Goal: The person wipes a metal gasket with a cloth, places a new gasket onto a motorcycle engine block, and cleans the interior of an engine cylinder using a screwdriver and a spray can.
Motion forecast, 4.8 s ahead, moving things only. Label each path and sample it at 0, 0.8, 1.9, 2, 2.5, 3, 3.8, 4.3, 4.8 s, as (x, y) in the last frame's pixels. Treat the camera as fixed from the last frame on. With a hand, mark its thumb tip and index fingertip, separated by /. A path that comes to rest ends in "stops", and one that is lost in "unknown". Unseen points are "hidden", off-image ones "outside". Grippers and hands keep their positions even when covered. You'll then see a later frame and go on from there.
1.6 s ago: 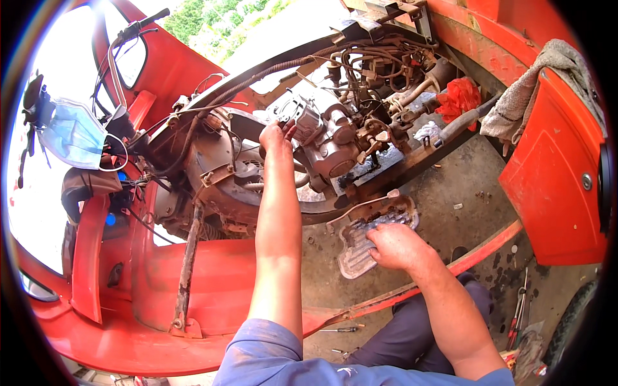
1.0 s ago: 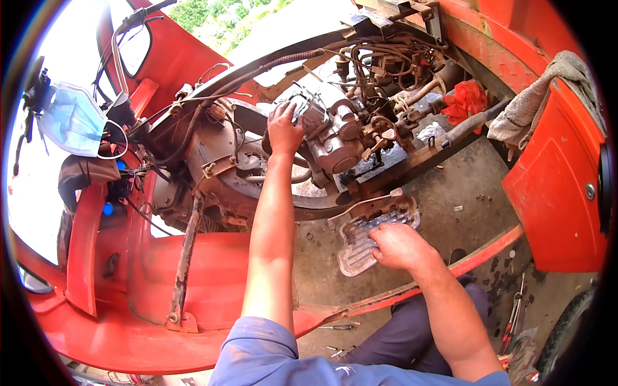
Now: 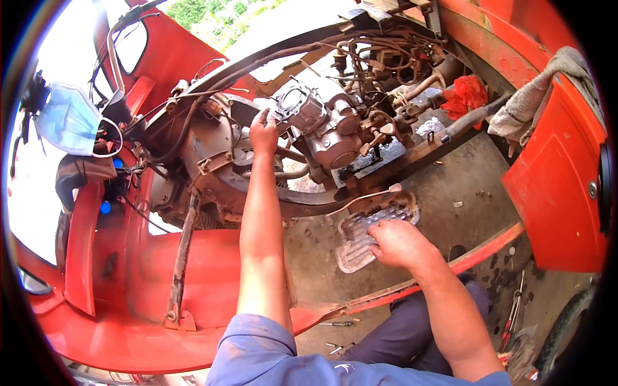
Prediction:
left hand: (269, 115)/(267, 109) (270, 116)/(272, 110) (292, 111)/(297, 83) (292, 113)/(296, 85) (294, 115)/(302, 84) (295, 115)/(302, 85) (390, 152)/(387, 153) (515, 291)/(517, 284) (490, 231)/(488, 226)
right hand: (373, 248)/(376, 238) (373, 250)/(377, 240) (376, 252)/(378, 244) (375, 255)/(377, 247) (377, 257)/(379, 248) (375, 258)/(378, 248) (457, 241)/(455, 224) (487, 370)/(487, 361) (446, 385)/(448, 384)

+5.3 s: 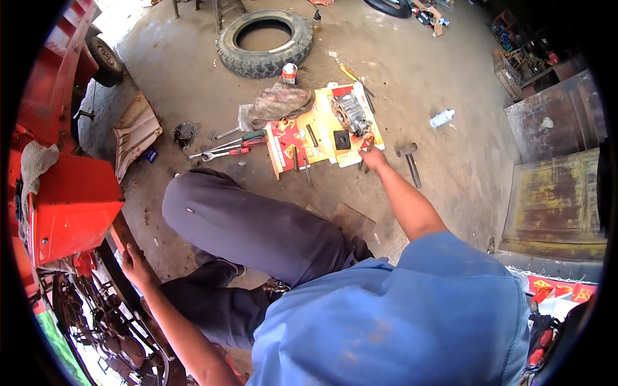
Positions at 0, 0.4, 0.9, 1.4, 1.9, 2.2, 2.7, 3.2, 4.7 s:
silver engine cylinder head: (351, 114) (347, 116) (345, 107) (286, 78) (132, 302) (139, 260) (206, 178) (204, 151) (330, 115)
left hand: (127, 246)/(137, 252) (140, 256)/(144, 267) (143, 256)/(144, 267) (127, 275)/(126, 267) outside/(106, 363) (180, 351)/(104, 308) (203, 240)/(137, 201) (225, 176)/(171, 146) (331, 130)/(315, 107)
right hand: (355, 151)/(363, 151) (353, 126)/(365, 131) (362, 102)/(371, 107) (347, 89)/(328, 84) (102, 261)/(86, 239) (141, 212)/(124, 210) (238, 156)/(227, 150) (379, 94)/(352, 97) (359, 164)/(369, 158)

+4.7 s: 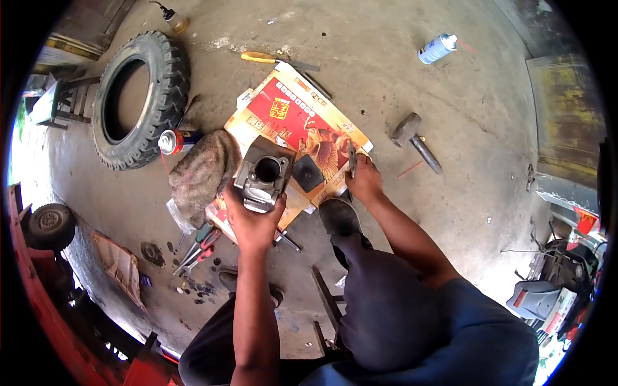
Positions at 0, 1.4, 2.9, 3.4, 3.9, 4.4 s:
silver engine cylinder head: (264, 174) (254, 181) (245, 175) (248, 174) (242, 181) (242, 181)
long green-handled screwdriver: (193, 249) (193, 249) (193, 249) (197, 242) (148, 229) (269, 230)
dark metal pliers: (351, 161) (322, 181) hidden hidden (325, 185) (325, 185)
left hand: (279, 199)/(234, 179) (264, 208)/(224, 199) (269, 193)/(246, 181) (276, 201)/(254, 192) (265, 197)/(235, 195) (258, 197)/(226, 191)
right hand: (348, 175)/(358, 158) (324, 176)/(325, 173) (208, 241)/(204, 237) (206, 231)/(203, 226) (197, 213)/(180, 193) (329, 241)/(310, 216)

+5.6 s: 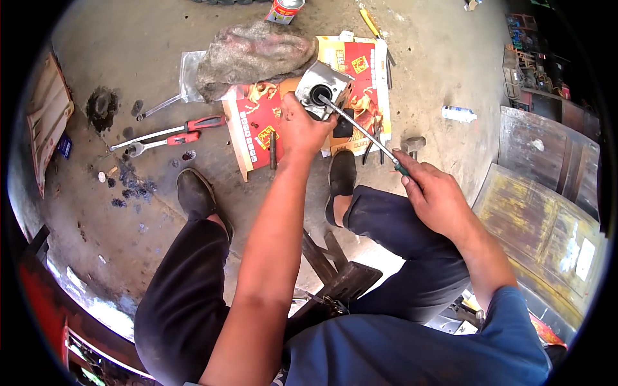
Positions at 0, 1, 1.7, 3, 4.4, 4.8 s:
long green-handled screwdriver: (372, 140) (366, 135) (367, 132) (376, 102) (399, 89) (417, 89)
small ring gasket: hidden hidden hidden (322, 56) (345, 64) hidden
right hand: (409, 181)/(400, 152) (406, 180)/(394, 149) (405, 171)/(393, 143) (400, 142)/(395, 124) (408, 121)/(410, 98) (439, 142)/(433, 109)

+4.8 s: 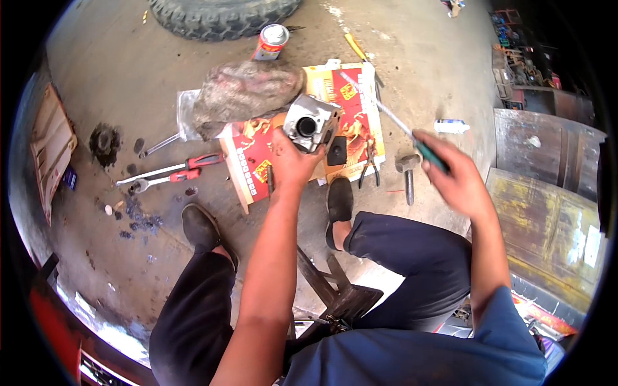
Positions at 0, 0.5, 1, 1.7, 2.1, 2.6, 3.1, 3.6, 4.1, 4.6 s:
long green-handled screwdriver: (398, 122) (354, 172) (354, 172) (347, 164) (350, 167) (348, 158) (358, 151) (348, 136) (332, 142) (337, 119)
right hand: (426, 166)/(419, 135) (394, 221)/(383, 194) (388, 214)/(380, 188) (380, 206)/(371, 182) (386, 212)/(376, 188) (389, 200)/(376, 177) (420, 188)/(394, 160) (420, 166)/(385, 137) (394, 174)/(360, 142) (390, 102)/(378, 101)

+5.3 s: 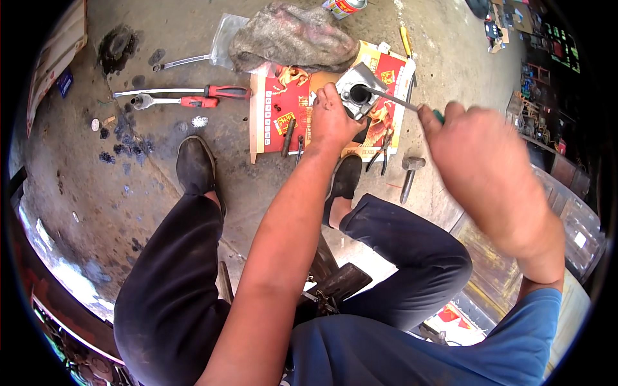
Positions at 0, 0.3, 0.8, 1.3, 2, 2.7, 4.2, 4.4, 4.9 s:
long green-handled screwdriver: (408, 105) (416, 93) (407, 102) (413, 73) (392, 59) (400, 59) (399, 65) (386, 54) (438, 108)
right hand: (457, 138)/(434, 109) (471, 103)/(452, 91) (467, 136)/(439, 105) (469, 73)/(448, 65) outside outside outside/(419, 4) outside (517, 101)/(487, 100)

